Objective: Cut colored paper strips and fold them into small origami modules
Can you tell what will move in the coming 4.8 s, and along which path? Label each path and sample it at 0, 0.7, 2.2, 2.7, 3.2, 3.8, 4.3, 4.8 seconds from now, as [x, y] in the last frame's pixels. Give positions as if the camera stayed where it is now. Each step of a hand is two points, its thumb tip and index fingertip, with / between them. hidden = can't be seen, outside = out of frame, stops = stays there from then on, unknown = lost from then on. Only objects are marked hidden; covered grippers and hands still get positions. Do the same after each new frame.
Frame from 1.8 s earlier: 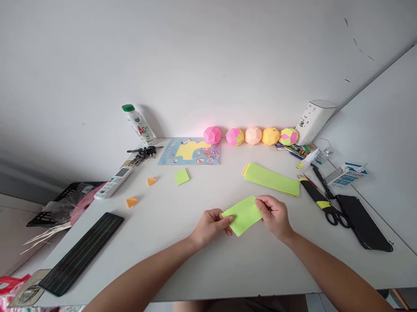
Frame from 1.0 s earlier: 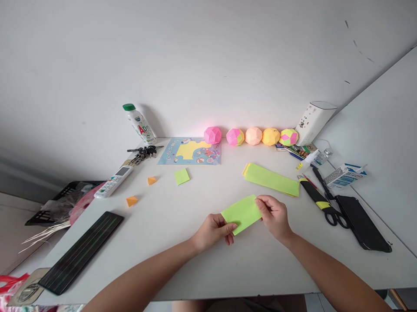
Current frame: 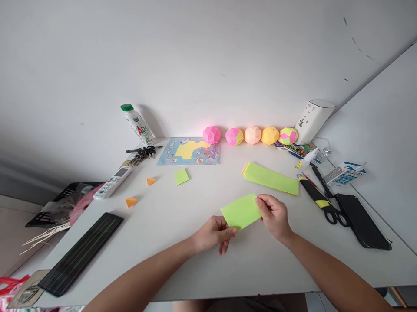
lime green folded paper: [241, 212] [242, 249] [245, 242] [231, 222] [231, 223] [233, 226] stops
left hand: [238, 229]/[231, 237] [234, 232]/[227, 233] [230, 224]/[228, 229] [226, 210]/[243, 216] [227, 227]/[239, 211] [223, 237]/[245, 216] stops
right hand: [257, 200]/[256, 204] [240, 224]/[237, 220] [244, 220]/[248, 228] [243, 237]/[237, 239] [241, 228]/[237, 233] [242, 219]/[242, 224] [241, 218]/[242, 223] [242, 218]/[241, 219]

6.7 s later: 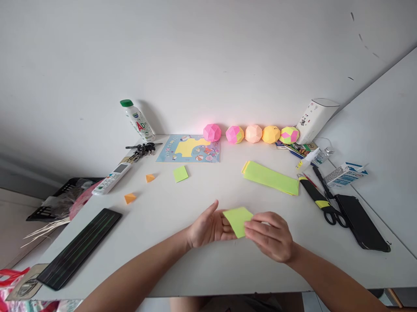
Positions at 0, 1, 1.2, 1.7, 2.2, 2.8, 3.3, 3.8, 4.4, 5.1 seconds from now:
lime green folded paper: [238, 220] [233, 239] [233, 240] [234, 241] [235, 241] [236, 241] [239, 234] [238, 233] [238, 233] [235, 226]
left hand: [223, 202]/[241, 215] [221, 247]/[245, 221] [224, 248]/[246, 221] [230, 244]/[245, 218] [230, 245]/[245, 219] [232, 242]/[244, 218] [234, 225]/[237, 225] [232, 223]/[230, 228] [232, 224]/[230, 230] [225, 221]/[225, 225]
right hand: [250, 233]/[243, 234] [237, 229]/[232, 234] [236, 229]/[231, 234] [234, 228]/[229, 229] [234, 229]/[231, 231] [234, 228]/[232, 232] [239, 223]/[236, 227] [239, 222]/[236, 227] [237, 223]/[235, 227] [240, 220]/[241, 222]

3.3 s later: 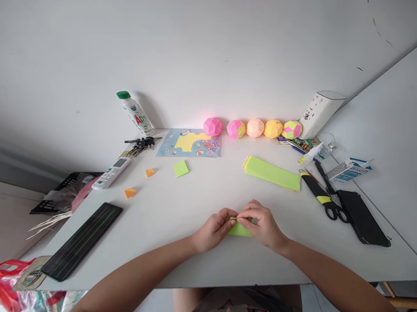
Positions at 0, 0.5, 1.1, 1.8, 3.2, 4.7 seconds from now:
lime green folded paper: [240, 229] [239, 228] [239, 228] [236, 221] [235, 223] [236, 225]
left hand: [235, 220]/[238, 220] [234, 218]/[231, 223] [233, 219]/[231, 224] [226, 216]/[226, 220] [224, 228]/[228, 227] [224, 227]/[229, 228]

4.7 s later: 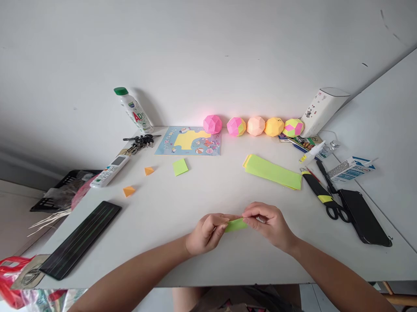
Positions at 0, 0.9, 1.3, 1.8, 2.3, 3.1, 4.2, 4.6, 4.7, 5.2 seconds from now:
lime green folded paper: [236, 224] [235, 227] [238, 235] [240, 233] [241, 223] [240, 220] [238, 219] [238, 216] [239, 214] [239, 208]
left hand: [224, 227]/[229, 228] [227, 217]/[228, 221] [233, 220]/[233, 225] [238, 222]/[234, 228] [235, 214]/[227, 223] [237, 217]/[228, 221] [242, 226]/[238, 232] [245, 227]/[240, 238] [245, 227]/[241, 237] [234, 213]/[234, 225]
right hand: [246, 218]/[243, 220] [244, 221]/[244, 226] [238, 223]/[240, 229] [240, 220]/[243, 227] [242, 211]/[245, 218] [245, 209]/[248, 215] [244, 209]/[246, 216] [246, 207]/[247, 214] [247, 206]/[248, 213] [248, 206]/[251, 213]

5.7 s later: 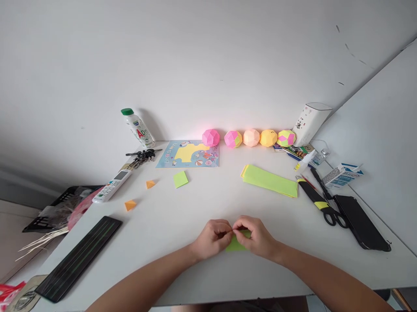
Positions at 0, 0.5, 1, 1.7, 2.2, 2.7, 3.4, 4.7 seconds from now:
lime green folded paper: [237, 242] [239, 246] [233, 237] [238, 243] [247, 237] [236, 227] [235, 238] [241, 232]
left hand: [232, 233]/[225, 244] [232, 235]/[223, 246] [227, 228]/[222, 240] [232, 234]/[235, 241] [226, 230]/[234, 221] [231, 228]/[227, 231] [230, 229]/[226, 235] [229, 223]/[228, 221]
right hand: [237, 230]/[236, 232] [241, 235]/[240, 239] [253, 221]/[254, 224] [241, 234]/[244, 240] [245, 223]/[250, 227] [243, 222]/[243, 227] [243, 231]/[244, 234] [243, 223]/[247, 228]

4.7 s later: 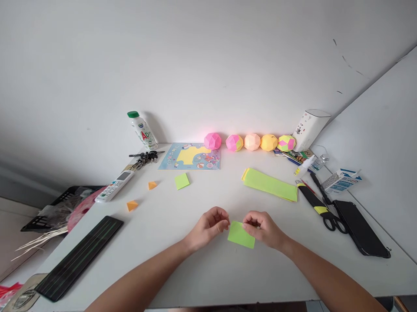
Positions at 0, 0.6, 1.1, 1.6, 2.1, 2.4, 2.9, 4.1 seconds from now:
lime green folded paper: [242, 234] [198, 182] stops
lime green folded paper: [182, 181] [182, 181] [174, 183] [198, 191] [242, 233] [239, 236] [239, 231] [239, 239]
left hand: [230, 225]/[228, 224] [191, 182]/[190, 178] [181, 184]/[171, 185] [196, 188]/[193, 189] [239, 225]/[236, 228] [238, 227]/[233, 234] [231, 221]/[226, 229] [236, 230]/[234, 237]
right hand: [243, 226]/[247, 231] [239, 221]/[240, 226] [241, 225]/[240, 227] [244, 222]/[242, 220] [242, 228]/[244, 231] [241, 228]/[244, 233] [247, 220]/[252, 225] [242, 231]/[243, 236]

